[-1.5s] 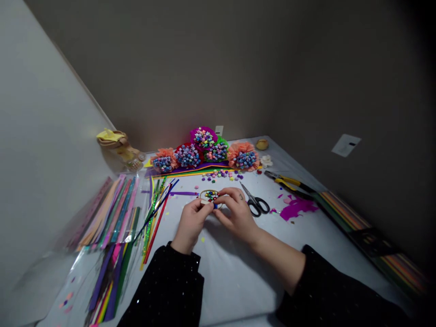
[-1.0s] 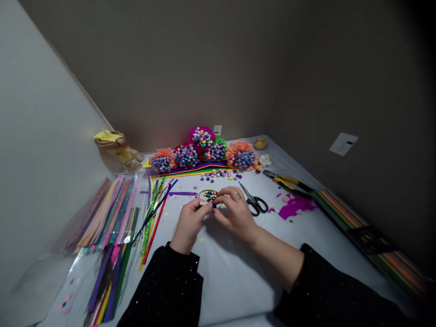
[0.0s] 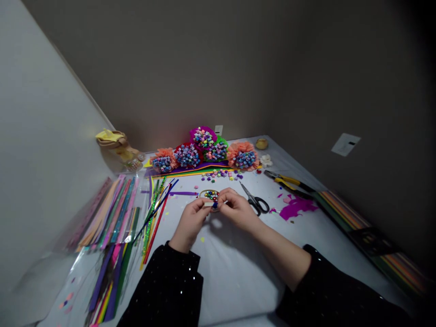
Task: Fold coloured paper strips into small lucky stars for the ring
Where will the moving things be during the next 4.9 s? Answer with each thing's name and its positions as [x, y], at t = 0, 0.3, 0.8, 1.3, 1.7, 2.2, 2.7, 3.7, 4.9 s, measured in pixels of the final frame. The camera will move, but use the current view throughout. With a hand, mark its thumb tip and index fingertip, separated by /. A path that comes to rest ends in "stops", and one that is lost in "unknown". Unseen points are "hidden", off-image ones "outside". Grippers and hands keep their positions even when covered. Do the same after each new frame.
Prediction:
right hand: [219, 204]/[219, 209] [220, 205]/[220, 209] [216, 203]/[215, 207] [217, 204]/[219, 208] [217, 205]/[219, 209] [220, 204]/[220, 208] [221, 202]/[222, 202] [219, 206]/[218, 208] [236, 202]/[239, 204]

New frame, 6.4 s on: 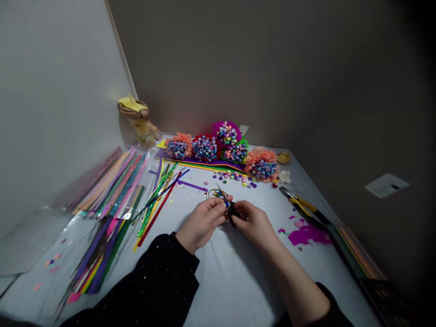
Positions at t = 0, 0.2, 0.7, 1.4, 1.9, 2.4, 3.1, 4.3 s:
shiny blue paper strip: [228, 204] [208, 189] [208, 189] [208, 189] [216, 195] [232, 218] [232, 215] [231, 213]
black-handled scissors: [229, 206] [235, 208] [227, 217] [228, 219] [248, 199] [253, 198] stops
left hand: [227, 203]/[226, 206] [209, 190]/[209, 191] [207, 190]/[207, 193] [207, 190]/[208, 191] [216, 196]/[214, 200] [238, 222]/[236, 222] [229, 213]/[228, 221] [227, 211]/[225, 218]
right hand: [233, 216]/[232, 210] [229, 220]/[232, 217] [222, 230]/[230, 224] [225, 230]/[233, 228] [257, 204]/[252, 203] [234, 216]/[231, 215] [233, 212]/[235, 212] [237, 216]/[236, 218]

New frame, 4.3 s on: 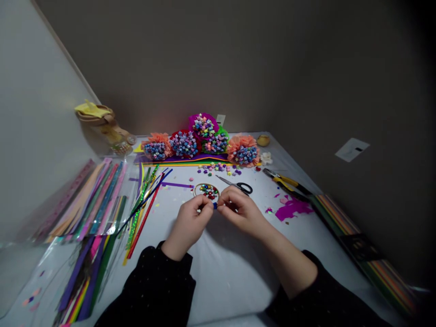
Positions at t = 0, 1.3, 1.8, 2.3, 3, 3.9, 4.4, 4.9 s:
left hand: [212, 205]/[211, 212] [211, 203]/[211, 210] [214, 206]/[218, 198] [213, 205]/[219, 200] [212, 204]/[216, 199] [214, 206]/[222, 196] [214, 206]/[219, 197] [212, 204]/[217, 200]

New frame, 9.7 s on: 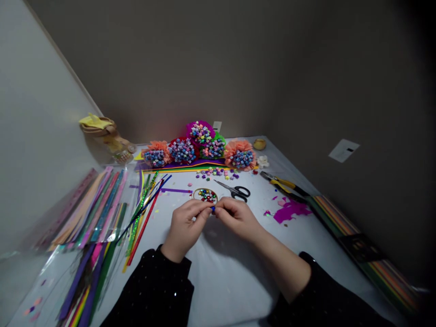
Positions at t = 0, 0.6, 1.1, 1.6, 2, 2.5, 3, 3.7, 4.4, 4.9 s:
right hand: [216, 209]/[217, 218] [217, 212]/[215, 219] [217, 210]/[217, 218] [213, 209]/[217, 218] [216, 210]/[216, 218] [216, 213]/[215, 219] [215, 209]/[217, 218] [215, 211]/[216, 219] [216, 211]/[216, 219] [214, 210]/[213, 208]

